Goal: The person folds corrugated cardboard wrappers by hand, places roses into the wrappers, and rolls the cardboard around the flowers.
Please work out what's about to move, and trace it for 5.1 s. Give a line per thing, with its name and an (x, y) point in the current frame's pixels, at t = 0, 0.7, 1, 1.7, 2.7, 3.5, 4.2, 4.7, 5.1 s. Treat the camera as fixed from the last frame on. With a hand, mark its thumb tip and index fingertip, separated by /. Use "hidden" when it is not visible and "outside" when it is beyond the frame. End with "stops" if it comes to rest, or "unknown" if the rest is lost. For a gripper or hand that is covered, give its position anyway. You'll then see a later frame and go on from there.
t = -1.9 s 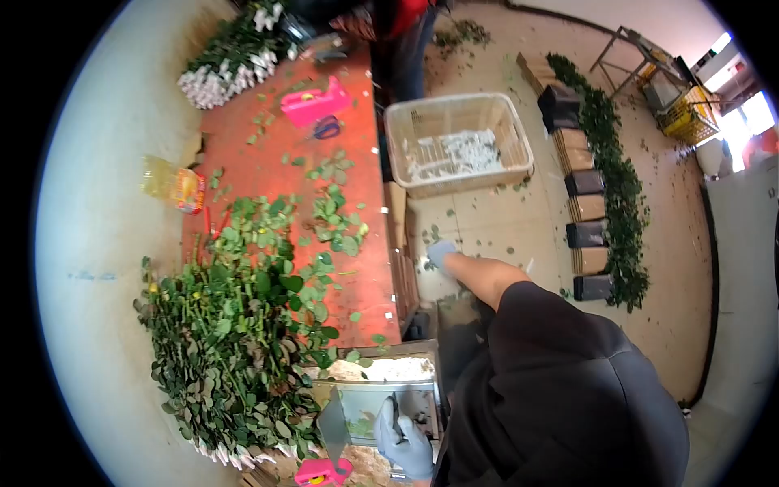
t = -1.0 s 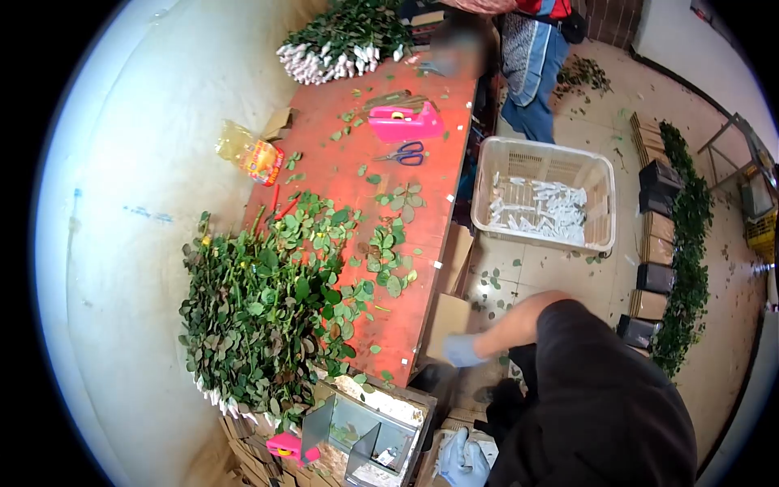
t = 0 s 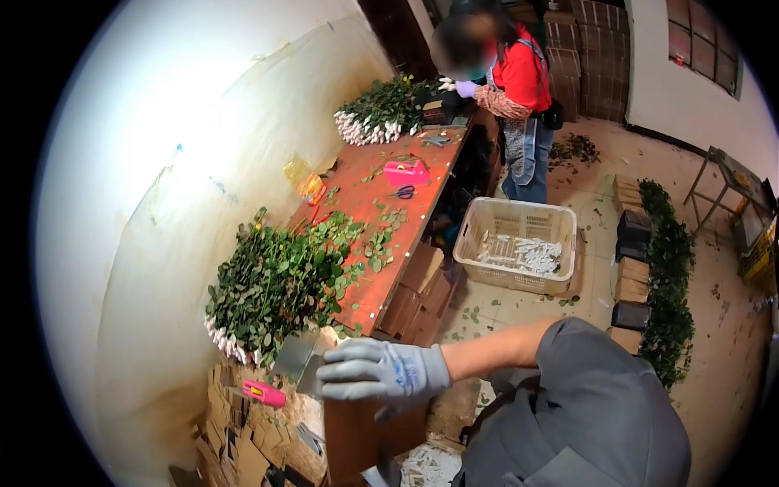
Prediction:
large corrugated cardboard wrapper: (369, 432) (325, 324) (299, 339) (286, 367) (314, 374) (303, 367) (300, 365) (313, 370) (302, 359)
left hand: (397, 445)/(381, 434) (363, 426)/(358, 425) (333, 374)/(317, 368) (275, 406)/(271, 390) (317, 404)/(313, 398) (291, 375)/(296, 372) (306, 374)/(309, 365) (297, 347)/(295, 346) (319, 388)/(315, 387)
right hand: (377, 426)/(329, 390) (319, 245)/(307, 238) (276, 268)/(256, 273) (272, 347)/(272, 345) (314, 381)/(303, 380) (318, 385)/(303, 382) (320, 384)/(307, 382) (323, 389)/(316, 387) (315, 386)/(302, 382)

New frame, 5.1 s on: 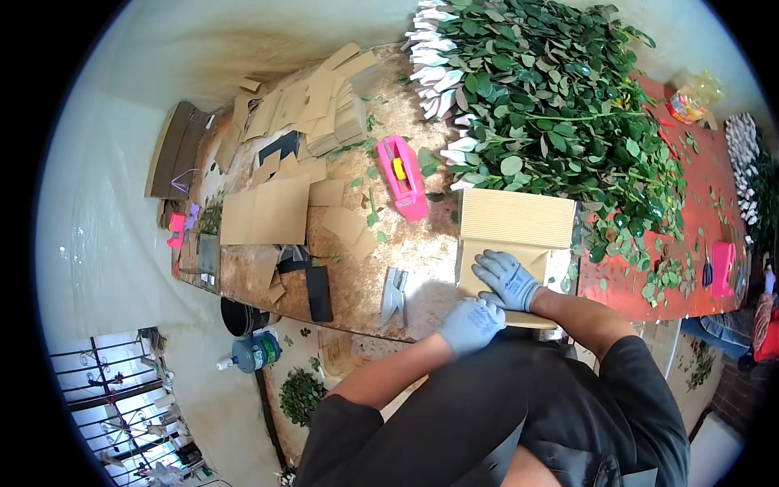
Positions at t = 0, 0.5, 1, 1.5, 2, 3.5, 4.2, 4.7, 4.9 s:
large corrugated cardboard wrapper: (516, 256) (513, 261) (510, 261) (508, 262) (509, 263) (500, 265) (500, 264) (503, 262) (497, 268)
small cardboard rectangle: (342, 224) (342, 224) (340, 224) (338, 218) (330, 215) (491, 276) (484, 271) (491, 274) (499, 269)
narrow cardboard piece: (362, 245) (362, 245) (362, 245) (362, 245) (343, 250) stops
left hand: (496, 337)/(491, 317) (360, 212)/(330, 216) (362, 221)/(315, 215) (354, 228)/(312, 218) (322, 224)/(308, 217) (457, 294)/(464, 280) (463, 285)/(474, 274) stops
right hand: (485, 295)/(479, 268) (485, 294)/(478, 266) (486, 294)/(479, 266) (486, 295)/(480, 267) (486, 295)/(480, 269) (500, 275)/(509, 281) (501, 282)/(508, 280) (490, 275)/(496, 269) (537, 191)/(540, 182)

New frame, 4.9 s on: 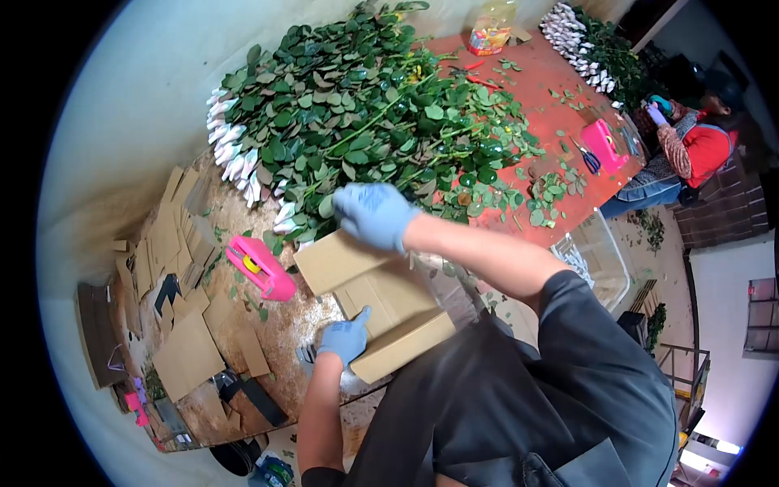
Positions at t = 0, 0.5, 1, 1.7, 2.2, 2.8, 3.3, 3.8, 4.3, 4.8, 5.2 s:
long-stemmed rose: hidden (391, 185) (383, 185) (354, 106) (425, 237) (431, 289) (433, 293) (436, 297) (433, 298) (443, 298) (434, 298)
white mesh bud sleeve: hidden hidden hidden (254, 191) (306, 316) (367, 319) (365, 319) (372, 331) (309, 337) hidden hidden
left hand: (360, 332)/(366, 309) (360, 333)/(364, 309) (362, 334)/(366, 309) (365, 334)/(367, 310) (353, 332)/(363, 316) (347, 325)/(364, 315) (353, 325)/(366, 312) (370, 338)/(360, 339) (310, 352)/(303, 349) (399, 361)/(391, 332) (398, 353)/(391, 337)
right hand: (342, 219)/(341, 209) (385, 185)/(379, 178) (379, 197)/(377, 191) (348, 116)/(336, 99) (440, 239)/(447, 222) (423, 291)/(410, 282) (387, 326)/(378, 322) (387, 322)/(377, 319) (380, 325)/(372, 320) (389, 326)/(384, 323) (350, 180)/(346, 172)

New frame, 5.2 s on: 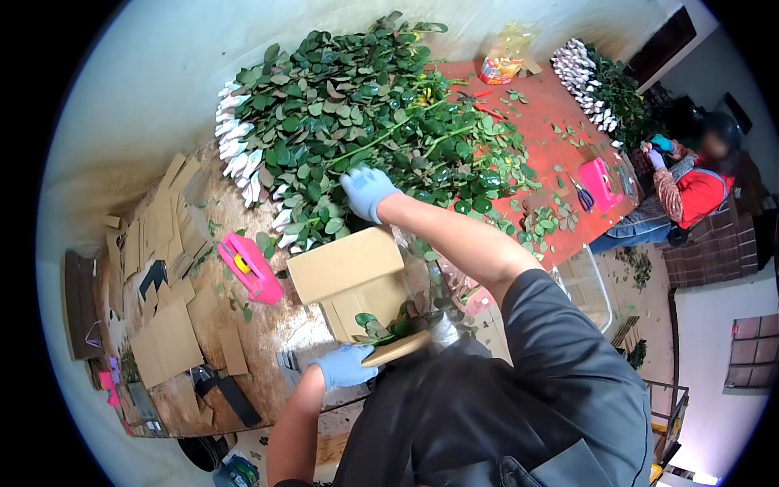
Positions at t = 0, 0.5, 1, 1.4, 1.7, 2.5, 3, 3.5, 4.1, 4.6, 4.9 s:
long-stemmed rose: (371, 192) (381, 100) (426, 301) (420, 300) (422, 304) (424, 300) (422, 302) (431, 288) (432, 298) hidden hidden
long-stemmed rose: hidden hidden hidden hidden hidden hidden hidden hidden (383, 180) (414, 276) (423, 286)
white mesh bud sleeve: hidden (231, 103) (346, 321) (343, 321) (351, 335) (304, 349) (301, 346) hidden hidden hidden hidden
white mesh bud sleeve: hidden hidden hidden hidden hidden hidden hidden hidden hidden (307, 334) (347, 319)
left hand: (379, 369)/(372, 353) (378, 369)/(370, 352) (379, 368)/(371, 350) (377, 370)/(370, 349) (371, 372)/(368, 349) (317, 354)/(304, 343) (375, 378)/(365, 345) (382, 375)/(367, 337) stops
right hand: (350, 195)/(347, 186) (390, 115)/(380, 100) (420, 301)/(417, 296) (365, 315)/(355, 307) (368, 331)/(366, 326) (364, 336)/(358, 324) (363, 337)/(360, 332) (357, 326)/(342, 320) (372, 184)/(370, 180) (441, 271)/(436, 262) (444, 285)/(440, 277)

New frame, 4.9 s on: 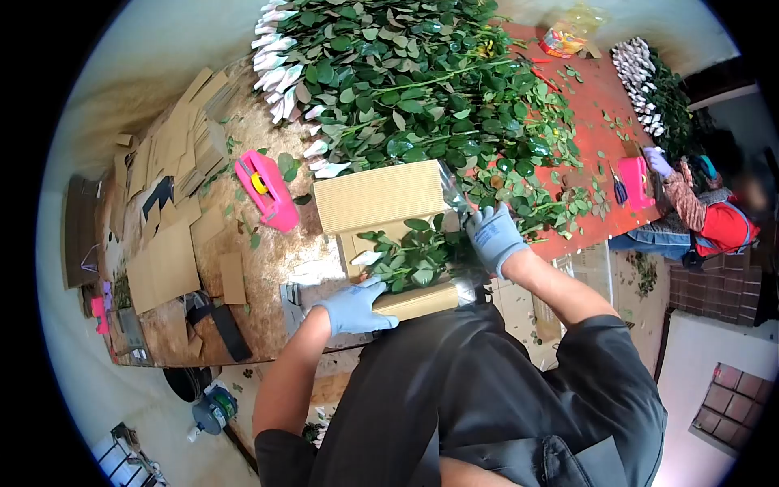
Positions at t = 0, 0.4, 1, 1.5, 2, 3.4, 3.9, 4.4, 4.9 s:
long-stemmed rose: hidden hidden hidden hidden hidden (433, 77) (438, 63) (455, 233) (450, 224)
white mesh bud sleeve: (366, 258) (363, 257) (364, 265) (306, 267) hidden hidden hidden hidden hidden
white mesh bud sleeve: hidden hidden hidden hidden hidden hidden (318, 89) (354, 253) (353, 256)
left hand: (396, 324)/(380, 285) (396, 325)/(383, 285) (361, 271)/(356, 266) (312, 283)/(307, 274) (379, 295)/(382, 285) (375, 295)/(379, 278) (375, 293)/(378, 279) (377, 292)/(377, 281) (377, 293)/(374, 288)
right hand: (477, 241)/(474, 231) (386, 252)/(381, 245) (385, 262)/(375, 254) (383, 262)/(374, 253) (378, 267)/(375, 259) (420, 86)/(415, 74) (419, 71)/(417, 67) (454, 241)/(450, 236) (377, 256)/(372, 244)

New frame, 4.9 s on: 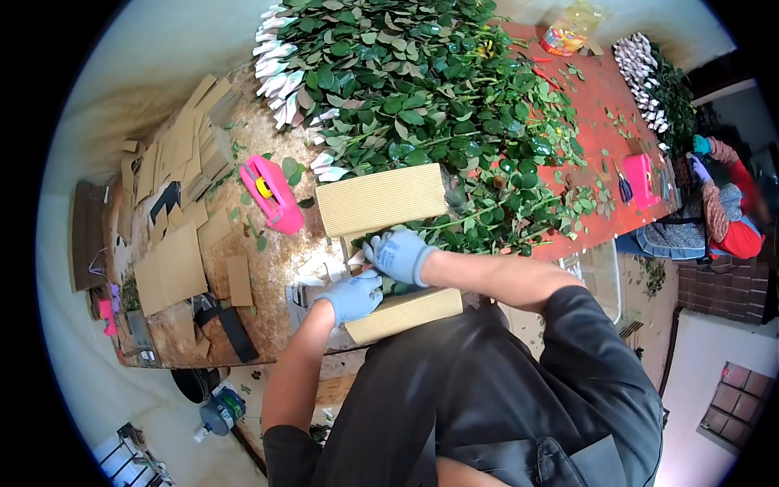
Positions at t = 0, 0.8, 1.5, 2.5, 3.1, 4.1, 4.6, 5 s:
long-stemmed rose: (452, 225) (456, 227) (454, 227) (466, 234) (459, 235) (459, 235) (459, 235) hidden
long-stemmed rose: hidden hidden hidden hidden (443, 93) (438, 58) (451, 89) (464, 218)
white mesh bud sleeve: (357, 258) (364, 255) (298, 257) (309, 229) stops
left hand: (380, 294)/(378, 290) (362, 260)/(356, 254) (320, 273)/(315, 269) (374, 291)/(378, 266) stops
right hand: (380, 257)/(375, 245) (386, 251)/(381, 246) (381, 252)/(377, 246) (439, 250)/(442, 239) (428, 108)/(428, 93) (449, 45)/(432, 31) (502, 93)/(482, 76) (499, 220)/(485, 208)

